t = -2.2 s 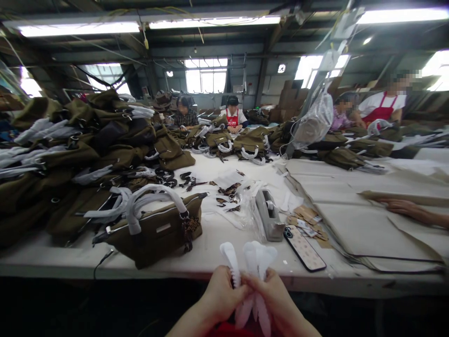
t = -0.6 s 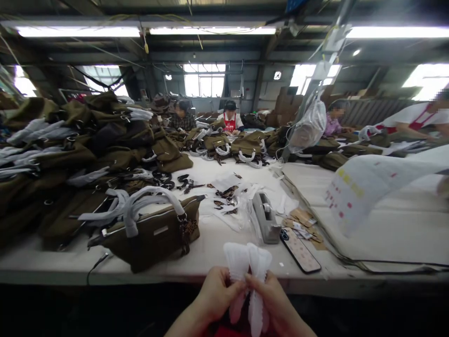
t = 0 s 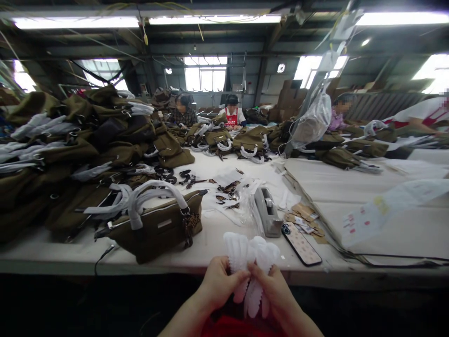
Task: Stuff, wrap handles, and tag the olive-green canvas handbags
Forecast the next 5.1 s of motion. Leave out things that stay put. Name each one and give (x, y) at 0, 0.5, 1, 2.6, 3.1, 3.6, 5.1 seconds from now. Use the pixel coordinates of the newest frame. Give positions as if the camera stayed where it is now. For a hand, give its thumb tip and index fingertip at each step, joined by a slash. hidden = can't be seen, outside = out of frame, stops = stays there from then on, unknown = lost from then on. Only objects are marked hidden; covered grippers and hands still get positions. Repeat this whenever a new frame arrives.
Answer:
bunch of white serrated strips: (252, 271) (252, 271) (253, 270) hidden (272, 231) (253, 261) (224, 228)
right hand: (249, 262)/(247, 258) (253, 259)/(249, 259) (250, 261)/(248, 262) (413, 232)/(371, 230) (261, 215)/(257, 210) unknown

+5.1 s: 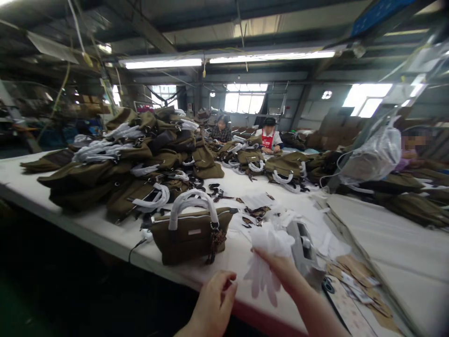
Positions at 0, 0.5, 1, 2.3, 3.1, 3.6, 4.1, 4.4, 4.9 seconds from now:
bunch of white serrated strips: (268, 259) (252, 252) stops
olive-green canvas handbag: (192, 235) (192, 235) (208, 237) (211, 251) (210, 259) (210, 263) (210, 266) stops
white serrated handle tie: hidden hidden (259, 232) (285, 225) (226, 236) (229, 216) (229, 230) (226, 240) (227, 227)
left hand: (234, 284)/(237, 278) (164, 216)/(153, 209) (190, 233)/(181, 216) (217, 197)/(210, 216) (218, 209)/(214, 223) (225, 214)/(227, 229) (230, 220)/(227, 236) (225, 221)/(224, 238) (224, 226)/(221, 242)
right hand: (257, 248)/(257, 246) (268, 239)/(267, 240) (273, 236)/(268, 235) (282, 235)/(281, 242) (229, 247)/(226, 236) (230, 215)/(235, 218) (229, 215)/(227, 221) (230, 228)/(222, 229) (228, 207)/(235, 220)

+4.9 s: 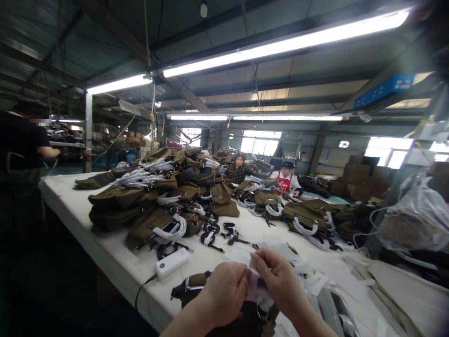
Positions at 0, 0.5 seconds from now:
white serrated handle tie: (253, 273) (257, 259)
left hand: (249, 272)/(246, 291) (251, 269)/(256, 271)
right hand: (255, 252)/(260, 268) (265, 249)/(265, 258)

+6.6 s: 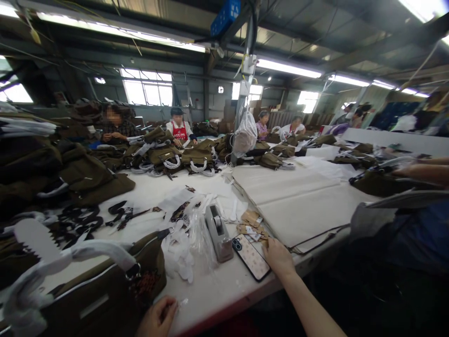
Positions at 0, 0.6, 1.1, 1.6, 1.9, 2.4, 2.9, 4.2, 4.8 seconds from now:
long brown cardboard tag: (265, 243) (270, 252) (265, 246) (270, 245) (269, 251) (271, 252) stops
left hand: (176, 303)/(178, 309) (175, 305)/(177, 310) (174, 304)/(176, 310) (174, 304)/(177, 309) (174, 305)/(176, 309) (180, 300)/(178, 308) (215, 284)/(215, 281) (199, 295)/(196, 307) (172, 325)/(179, 304)
right hand: (266, 246)/(267, 241) (280, 261)/(277, 254) (268, 252)/(267, 250) (274, 247)/(270, 244) (271, 247)/(268, 247) (265, 244)/(264, 240) (237, 281)/(234, 298) (242, 214)/(244, 219) (169, 294)/(172, 300)

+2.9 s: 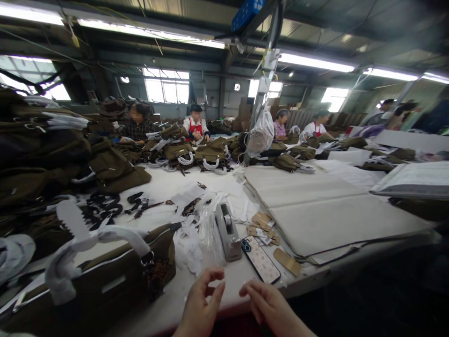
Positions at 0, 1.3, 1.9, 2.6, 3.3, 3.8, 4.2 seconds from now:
olive-green canvas handbag: (111, 284) (111, 284) (111, 284) (111, 284) (105, 297) (103, 294) (106, 286)
brown hang tag with white label: hidden (256, 232) hidden hidden hidden hidden outside
left hand: (223, 283)/(223, 279) (206, 291)/(203, 301) (181, 316)/(188, 296) outside (39, 334)/(18, 327) (18, 331)/(24, 328) (6, 336)/(24, 325)
right hand: (245, 284)/(241, 300) (254, 216)/(255, 222) (180, 286)/(182, 292) (70, 299)/(80, 299) (48, 283)/(73, 278) (52, 277)/(79, 273) (63, 280)/(75, 279)

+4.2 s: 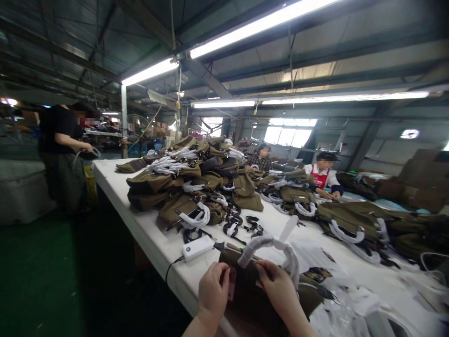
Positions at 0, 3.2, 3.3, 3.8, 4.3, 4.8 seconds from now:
brown hang tag with white label: (232, 284) (235, 295) (235, 295) (236, 297) (234, 301) (234, 294)
left hand: (225, 269)/(229, 270) (224, 272)/(225, 268) (224, 271)/(224, 268) (226, 272)/(228, 271) (227, 265)/(229, 275) (231, 261)/(231, 266)
right hand: (256, 264)/(254, 267) (230, 270)/(239, 276) unknown

